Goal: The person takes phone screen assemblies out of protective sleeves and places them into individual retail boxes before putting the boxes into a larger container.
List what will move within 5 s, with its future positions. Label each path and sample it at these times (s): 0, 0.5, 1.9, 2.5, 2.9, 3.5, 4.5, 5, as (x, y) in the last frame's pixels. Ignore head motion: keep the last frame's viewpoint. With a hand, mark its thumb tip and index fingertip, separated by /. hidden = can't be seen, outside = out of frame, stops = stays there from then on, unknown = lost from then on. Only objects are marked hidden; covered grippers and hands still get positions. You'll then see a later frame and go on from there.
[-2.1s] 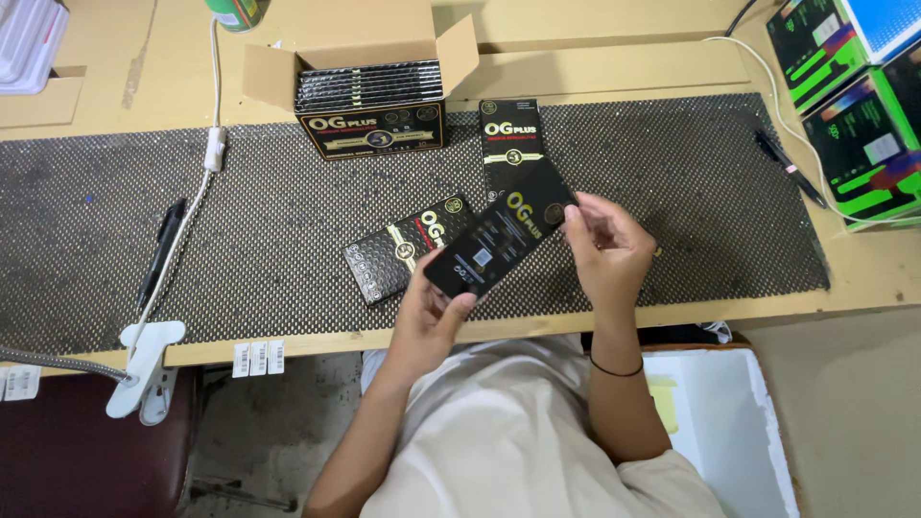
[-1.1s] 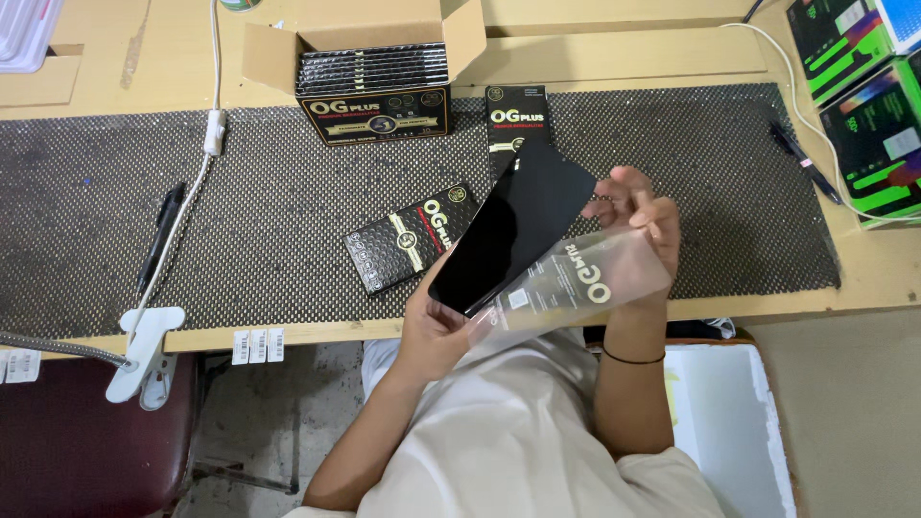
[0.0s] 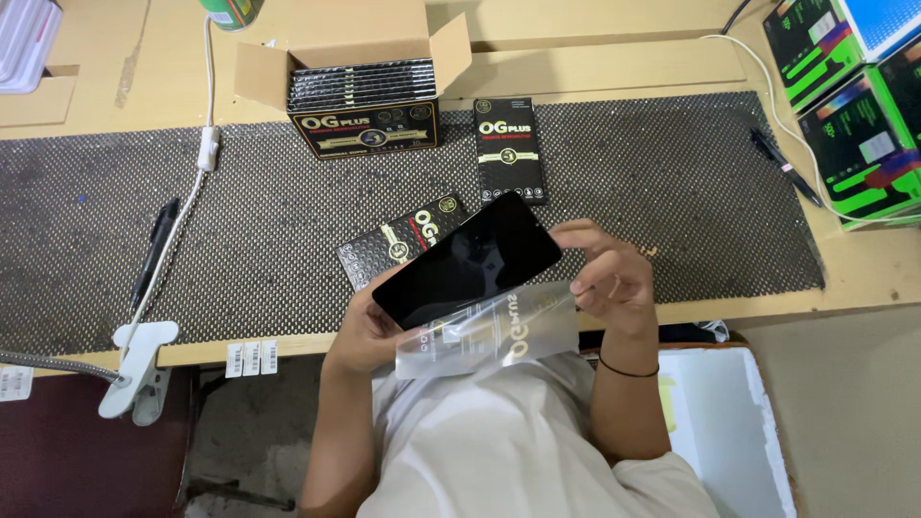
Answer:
phone screen assembly with orange flex cable: (468, 265) (489, 269) (496, 296) (467, 308) (503, 279) (486, 224) (518, 224) (476, 195)
clear OG Plus printed film: (489, 331) (497, 263) (499, 261) (468, 278) (510, 267) (486, 224) (518, 224) (476, 195)
left hand: (426, 336)/(414, 263) (456, 316)/(457, 252) (439, 243)/(470, 240) (395, 262)/(432, 256) (446, 276)/(467, 272) (417, 246)/(447, 230) (442, 263)/(464, 235) (426, 262)/(436, 229)
right hand: (577, 300)/(575, 292) (577, 246)/(583, 253) (594, 243)/(603, 257) (565, 262)/(574, 276) (587, 240)/(591, 250) (582, 215)/(578, 214) (608, 200)/(608, 162) (478, 248)/(473, 235)

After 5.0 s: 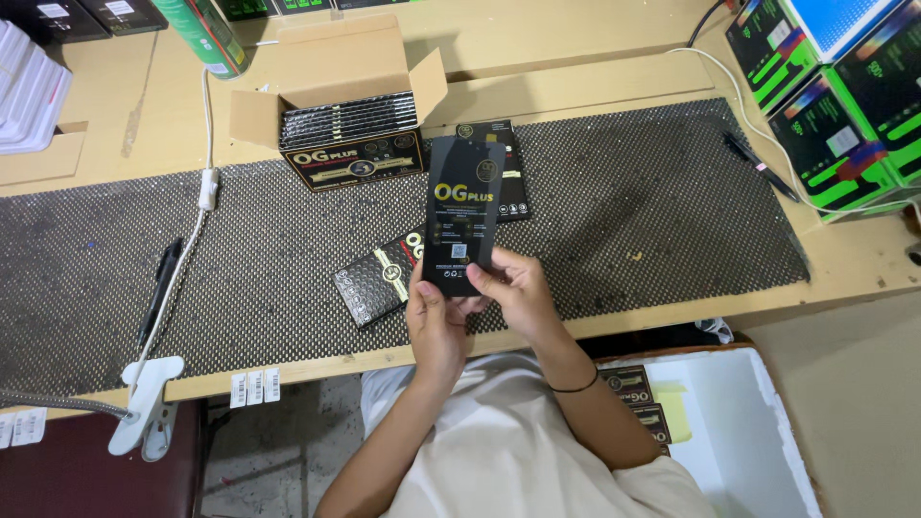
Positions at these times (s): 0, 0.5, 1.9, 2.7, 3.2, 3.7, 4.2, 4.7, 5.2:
phone screen assembly with orange flex cable: (462, 216) (458, 230) (528, 295) (322, 288) (302, 305) (397, 273) (486, 263) (507, 271) (550, 218)
black OG Plus sleeve: (386, 276) (386, 276) (386, 276) (386, 276) (386, 276) (386, 276) (386, 276) (386, 276) (428, 265)
small white barcode sticker: (272, 384) (272, 384) (272, 384) (272, 384) (359, 315) (476, 222) (497, 256) (518, 256) (567, 204)
left hand: (418, 284)/(426, 251) (413, 297)/(424, 263) (456, 307)/(498, 288) (363, 375)/(298, 281) (340, 388)/(272, 303) (395, 318)/(364, 264) (478, 312)/(464, 259) (496, 321)/(484, 268) (458, 300)/(397, 217)
right hand: (467, 266)/(462, 255) (460, 268)/(464, 267) (549, 275)/(566, 261) (417, 280)/(420, 290) (378, 294)/(388, 292) (486, 240)/(494, 216) (484, 251)/(500, 228) (495, 264)/(508, 232) (572, 209)/(625, 177)

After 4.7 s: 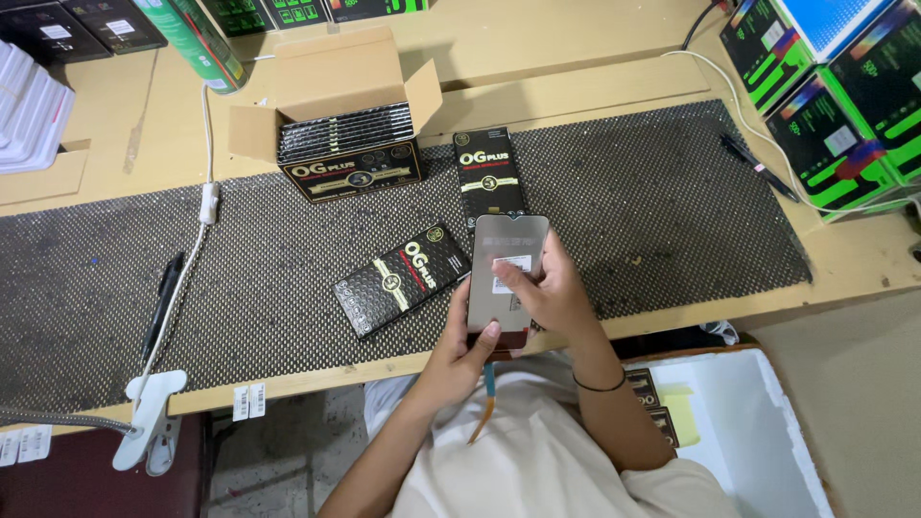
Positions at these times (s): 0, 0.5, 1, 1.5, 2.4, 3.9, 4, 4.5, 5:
phone screen assembly with orange flex cable: (505, 279) (547, 226) (543, 232) hidden hidden hidden hidden hidden hidden
black OG Plus sleeve: (401, 279) (426, 276) (431, 286) (442, 275) (353, 95) hidden hidden hidden hidden
black OG Plus sleeve: (488, 174) (488, 174) (488, 174) (488, 174) (488, 174) (493, 197) (499, 224) (464, 285) (478, 291)
small white barcode sticker: (515, 265) (563, 212) (561, 224) hidden hidden hidden hidden hidden hidden
left hand: (496, 329)/(482, 276) (458, 309)/(395, 228) (482, 314)/(415, 239) (422, 278)/(408, 229) (318, 80)/(330, 71) (524, 264)/(445, 146) (531, 283)/(456, 173) (474, 317)/(469, 245) (488, 321)/(507, 266)
right hand: (493, 273)/(506, 240) (569, 217)/(622, 183) (565, 235)/(622, 208) (479, 273)/(484, 245) (361, 151)/(396, 119) (488, 201)/(489, 174) (488, 243)/(480, 205) (529, 255)/(524, 237) (517, 286)/(519, 288)

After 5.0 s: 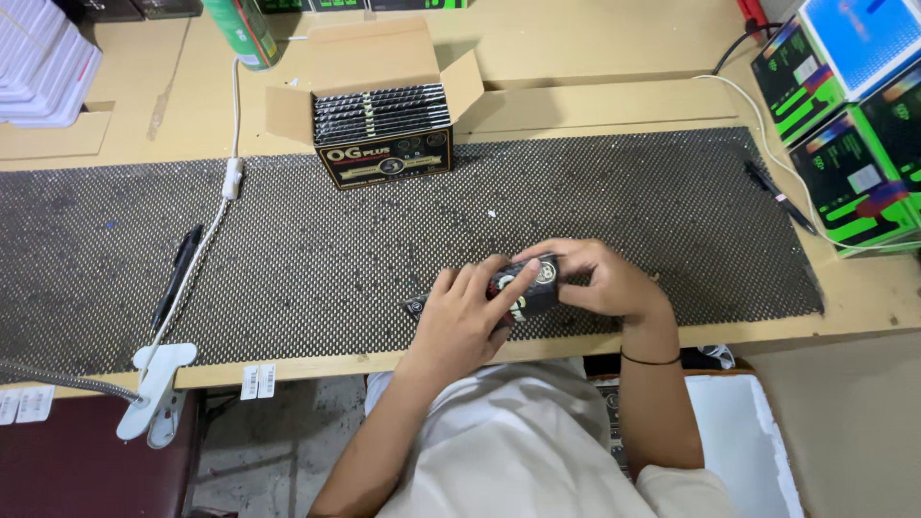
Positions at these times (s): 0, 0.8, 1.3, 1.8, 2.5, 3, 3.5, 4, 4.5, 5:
black OG Plus sleeve: (507, 289) (450, 244) stops
phone screen assembly with orange flex cable: hidden (536, 291) (528, 222) (522, 225) (508, 232) (498, 233) (509, 225) (521, 198) (538, 176) (534, 179)
left hand: (505, 320)/(534, 268) (520, 334)/(522, 318) (526, 328)/(527, 329) (497, 323)/(508, 359) (506, 339)/(506, 369) (518, 337)/(515, 338) (500, 330)/(527, 351) (497, 360)/(484, 310) (519, 385)/(521, 383) (526, 397)/(528, 390)
right hand: (542, 288)/(543, 290) (575, 277)/(564, 276) (515, 259)/(527, 213) (512, 271)/(522, 198) (506, 277)/(511, 206) (493, 270)/(499, 209) (504, 263)/(512, 205) (514, 235)/(524, 178) (527, 205)/(534, 160) (523, 209)/(530, 163)

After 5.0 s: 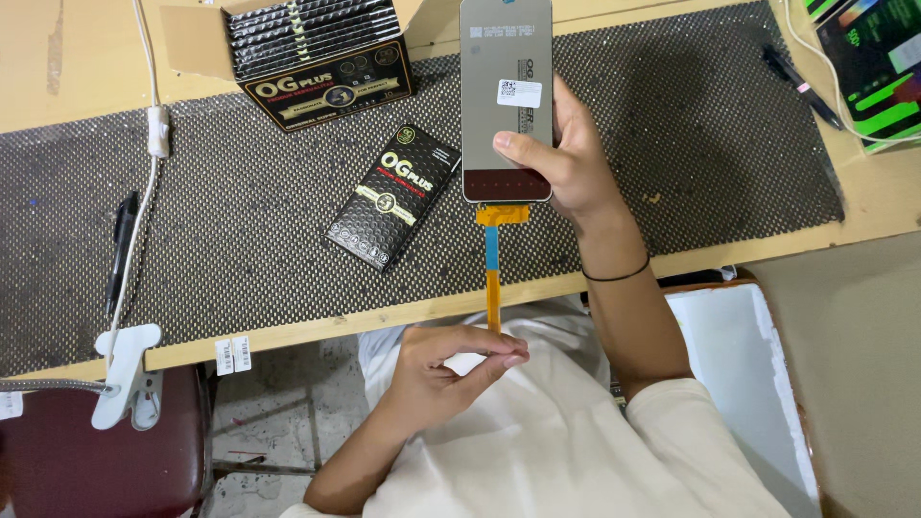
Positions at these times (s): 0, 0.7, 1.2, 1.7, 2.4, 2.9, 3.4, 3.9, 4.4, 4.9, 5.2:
phone screen assembly with orange flex cable: (507, 98) (460, 188) (467, 274) (498, 215) (510, 202) (429, 172) (500, 201) (499, 204) (504, 218) (503, 224) (494, 224)
clear OG Plus printed film: hidden hidden hidden hidden (510, 202) (509, 274) (564, 271) (559, 269) (550, 289) (552, 297) (544, 293)
left hand: (515, 357)/(517, 349) (482, 299)/(501, 291) (493, 323)/(476, 301) (458, 272)/(484, 248) (496, 274)/(473, 207) (446, 240)/(413, 219) (486, 305)/(456, 245) (484, 304)/(449, 224) (472, 310)/(446, 226) (462, 307)/(449, 234) (460, 307)/(444, 232)
right hand: (498, 137)/(503, 77) (457, 233)/(452, 184) (492, 259)/(480, 290) (519, 245)/(479, 230) (577, 151)/(586, 152) (580, 259)/(596, 254) (653, 201)/(642, 205) (642, 199)/(637, 191) (642, 240)/(644, 228) (648, 248)/(637, 248) (635, 248)/(627, 244)

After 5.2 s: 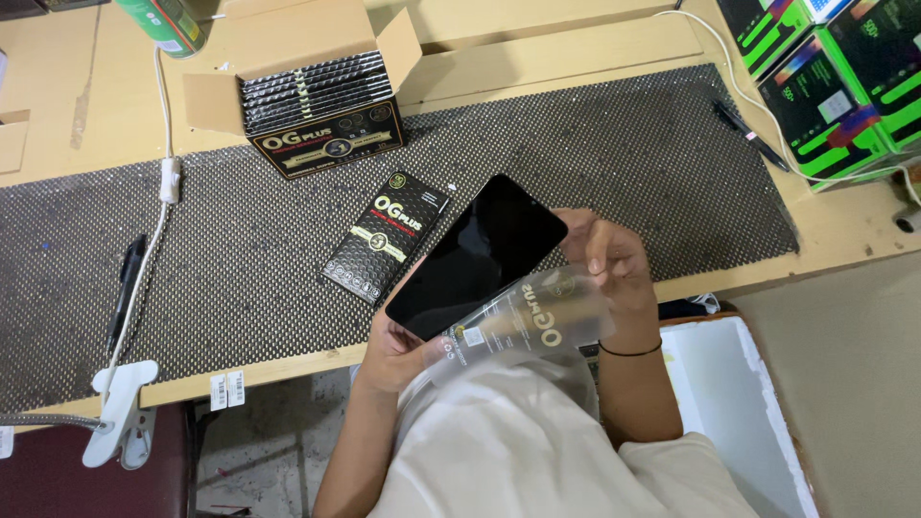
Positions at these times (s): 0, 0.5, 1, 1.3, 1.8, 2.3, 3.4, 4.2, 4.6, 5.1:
phone screen assembly with orange flex cable: (476, 259) (470, 259) (461, 251) (503, 306) (492, 302) (484, 304) (469, 220) (461, 215) (432, 210) (439, 213)
clear OG Plus printed film: (524, 322) (516, 321) (489, 257) (510, 274) (494, 272) (482, 287) (469, 220) (461, 215) (432, 210) (439, 213)
left hand: (447, 339)/(431, 268) (445, 340)/(418, 263) (448, 311)/(425, 247) (449, 314)/(466, 287) (423, 291)/(445, 278) (415, 276)/(440, 284) (412, 284)/(428, 257) (409, 281)/(424, 235) (397, 283)/(403, 238) (401, 283)/(405, 241)
right hand: (602, 278)/(596, 275) (591, 278)/(590, 276) (572, 232)/(573, 241) (551, 222)/(556, 233) (561, 224)/(565, 231) (553, 232)/(559, 238) (432, 306)/(430, 300) (517, 227)/(499, 204) (449, 261)/(443, 241) (454, 247)/(451, 243)

